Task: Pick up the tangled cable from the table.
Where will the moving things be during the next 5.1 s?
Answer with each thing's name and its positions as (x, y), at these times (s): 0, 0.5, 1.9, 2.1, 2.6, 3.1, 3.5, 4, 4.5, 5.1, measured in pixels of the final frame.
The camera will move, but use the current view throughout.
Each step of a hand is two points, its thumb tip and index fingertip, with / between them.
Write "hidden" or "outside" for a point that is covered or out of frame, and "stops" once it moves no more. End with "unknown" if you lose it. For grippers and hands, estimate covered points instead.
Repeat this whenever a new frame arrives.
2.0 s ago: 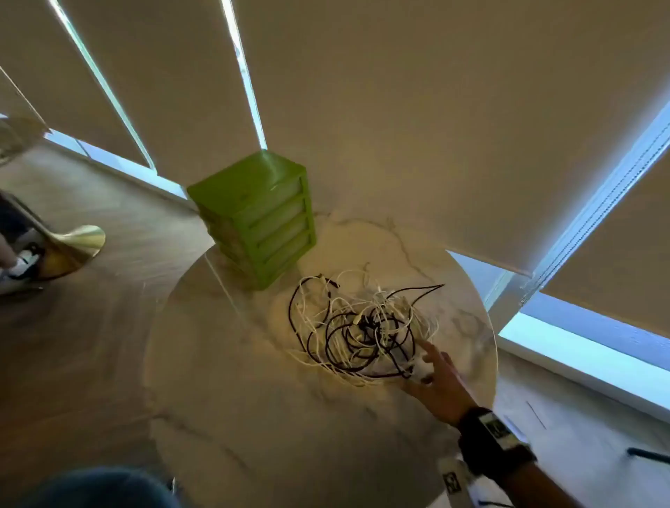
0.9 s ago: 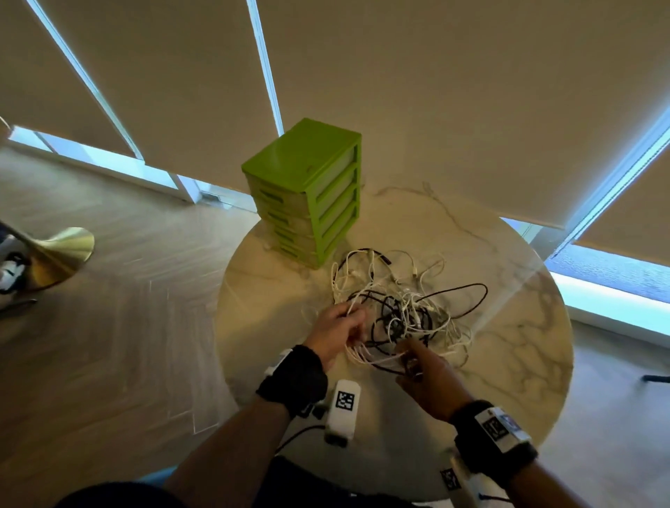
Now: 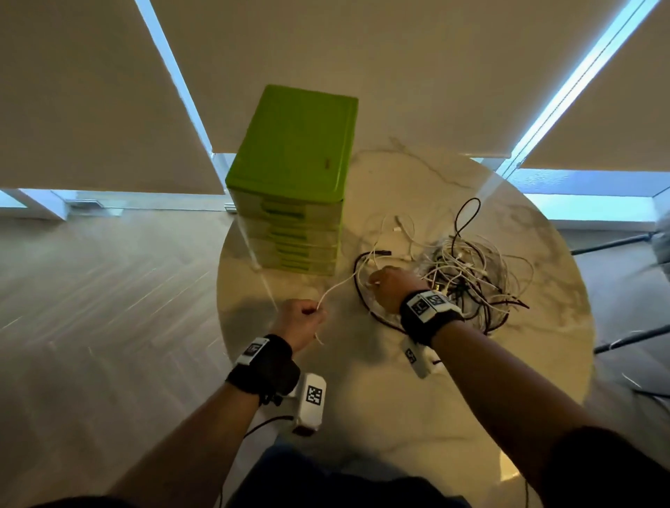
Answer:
tangle of black and white cables: (466, 281) (466, 281) (463, 285) (458, 304) (450, 259) (426, 290) (434, 286) (443, 284) (435, 288) (465, 244)
thin white USB cable: (337, 285) (341, 292) (456, 220) (449, 277) (365, 239) (418, 235) (455, 239) (398, 225) (487, 295) (397, 223)
left hand: (327, 312)/(330, 313) (323, 325)/(324, 317) (423, 212)/(430, 218) (464, 284)/(468, 284) (343, 222)/(357, 233) (428, 237)/(443, 242) (441, 249)/(449, 258) (402, 212)/(414, 222) (453, 259)/(456, 264) (376, 204)/(388, 216)
right hand: (373, 284)/(369, 284) (378, 275)/(377, 276) (482, 237)/(478, 244) (467, 272)/(462, 276) (475, 263)/(479, 257) (423, 274)/(416, 279) (436, 274)/(437, 248) (459, 255)/(467, 242) (461, 264)/(446, 254) (549, 239)/(549, 248)

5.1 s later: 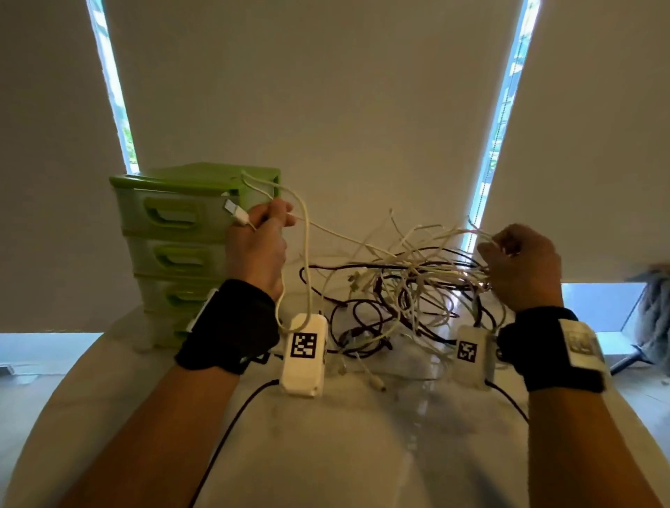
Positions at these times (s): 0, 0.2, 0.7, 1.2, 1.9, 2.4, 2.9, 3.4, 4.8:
tangle of black and white cables: (408, 293) (399, 298) (359, 337) (375, 323) (384, 324) (386, 278) (369, 316) (366, 317) (372, 295)
thin white USB cable: (304, 225) (307, 233) (354, 279) (272, 251) (496, 381) (386, 199) (381, 231) (409, 222) (308, 282)
left hand: (276, 200)/(289, 208) (284, 199)/(297, 205) (336, 206)/(349, 216) (304, 186)/(319, 193) (379, 267)/(384, 270) (287, 206)/(298, 207) (367, 223)/(371, 220) (387, 276)/(394, 275) (355, 252)/(364, 246)
right hand: (483, 244)/(488, 252) (456, 246)/(463, 243) (345, 307)/(342, 272) (385, 301)/(380, 267) (370, 267)/(369, 234) (453, 245)/(457, 237) (357, 272)/(348, 260) (378, 222)/(375, 217) (364, 271)/(357, 269)

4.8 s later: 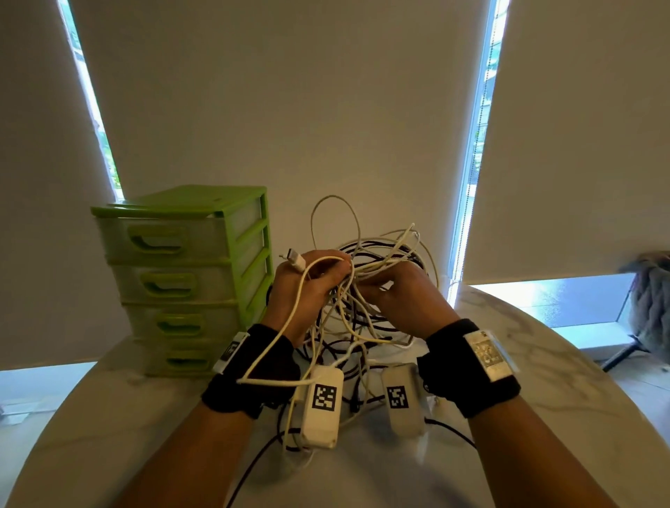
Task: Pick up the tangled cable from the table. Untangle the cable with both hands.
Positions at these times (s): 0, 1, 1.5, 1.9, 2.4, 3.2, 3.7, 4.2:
tangle of black and white cables: (361, 309) (362, 321) (364, 335) outside stops
thin white USB cable: (298, 299) (338, 362) (292, 349) (294, 222) (253, 126) (337, 160) outside outside
thick white USB cable: hidden (279, 446) (273, 471) outside stops
left hand: (344, 265)/(352, 259) (286, 265)/(305, 256) (293, 288)/(287, 308) (280, 202)/(274, 227) (240, 124)/(252, 136) (303, 226)/(294, 225) (457, 181)/(504, 263) (648, 293)/outside
right hand: (354, 283)/(347, 282) (444, 227)/(439, 235) (439, 234)/(431, 239) (298, 259)/(293, 244) (367, 188)/(366, 204) (482, 142)/(478, 154) (627, 349)/(605, 331) (659, 493)/(592, 506)

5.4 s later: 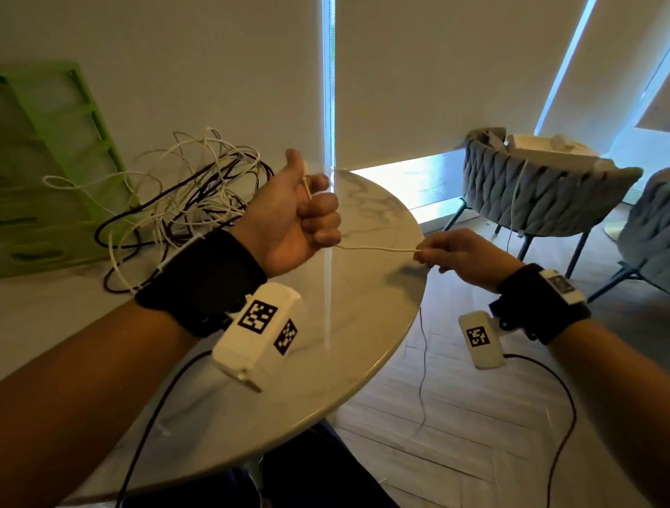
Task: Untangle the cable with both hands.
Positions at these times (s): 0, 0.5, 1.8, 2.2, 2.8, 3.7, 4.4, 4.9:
tangle of black and white cables: (199, 199) (199, 199) (199, 199) (199, 199) (147, 186) (75, 160) stops
thin white USB cable: (393, 249) (381, 224) (270, 272) (199, 300) (204, 320) (214, 322) (231, 318) (196, 303)
thick white USB cable: outside outside outside outside outside (3, 239) outside outside
left hand: (293, 143)/(318, 184) (190, 138)/(229, 150) (115, 131)/(137, 144) outside/(16, 138) (33, 159)/(51, 173) (34, 167)/(53, 180) (80, 152)/(113, 166) (19, 156)/(29, 155)
right hand: (419, 250)/(414, 262) (439, 248)/(432, 250) (206, 245)/(216, 263) (180, 212)/(143, 169) (241, 151)/(208, 169) (129, 244)/(130, 255) (114, 159)/(115, 175) (144, 210)/(157, 220)

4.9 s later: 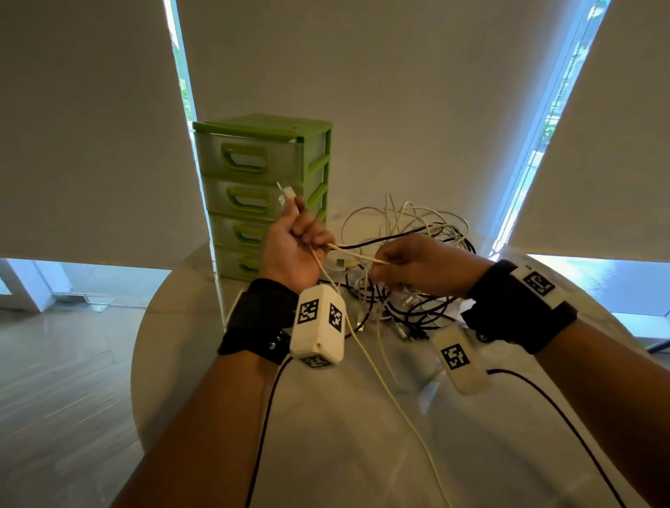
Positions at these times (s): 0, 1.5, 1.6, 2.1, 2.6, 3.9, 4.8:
tangle of black and white cables: (414, 272) (410, 288) (410, 278) (397, 291) (410, 281) (409, 286) (413, 288)
thin white USB cable: (382, 382) (383, 405) (386, 404) (365, 407) (387, 417) (361, 419) (356, 435)
thick white USB cable: (356, 255) (295, 190) (272, 188) (245, 187) (333, 201) (200, 229) (282, 238)
left hand: (292, 200)/(304, 204) (346, 201)/(360, 208) (332, 197)/(347, 201) (330, 183)/(345, 187) (397, 217)/(399, 216) (377, 206)/(385, 215) (391, 211)/(395, 229)
right hand: (368, 272)/(374, 283) (415, 215)/(407, 212) (416, 202)/(410, 205) (364, 219)/(360, 213) (384, 184)/(366, 199) (378, 201)/(367, 193) (390, 179)/(380, 198)

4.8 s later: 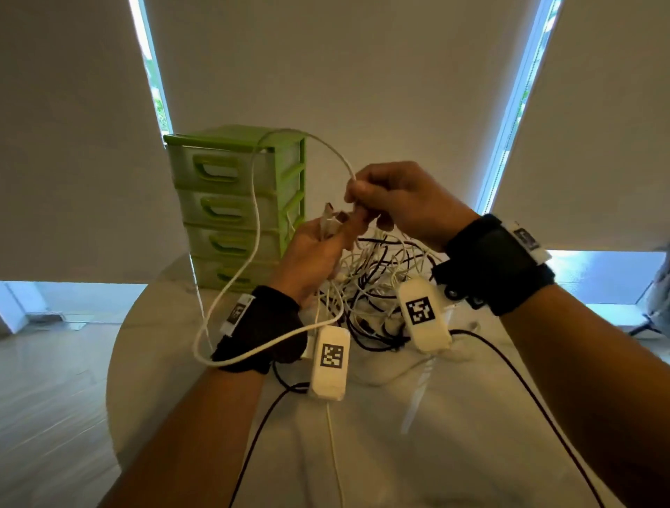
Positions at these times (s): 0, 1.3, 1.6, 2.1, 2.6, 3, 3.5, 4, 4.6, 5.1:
tangle of black and white cables: (377, 288) (435, 295) stops
thin white USB cable: (332, 435) (350, 486) outside (546, 456) (547, 307) (556, 311) (567, 367) (556, 444) (568, 396) (535, 310)
thick white USB cable: (251, 246) outside outside (524, 398) (547, 308) (555, 312) (567, 371) (556, 448) (568, 396) (535, 310)
left hand: (359, 216)/(363, 233) (336, 202)/(336, 234) (453, 166)/(429, 227) (398, 145)/(399, 209) (455, 185)/(450, 244) (446, 177)/(442, 237) (525, 232)/(497, 266) (492, 298)/(500, 301) (490, 205)/(504, 235) (433, 175)/(457, 206)
right hand: (354, 186)/(346, 204) (571, 271)/(549, 280) (431, 348)/(412, 322) (496, 377)/(512, 410) (592, 320)/(594, 340) (602, 332)/(604, 345) (574, 322)/(559, 317) (480, 257)/(452, 259) (504, 310)/(508, 337) (550, 335)/(557, 367)

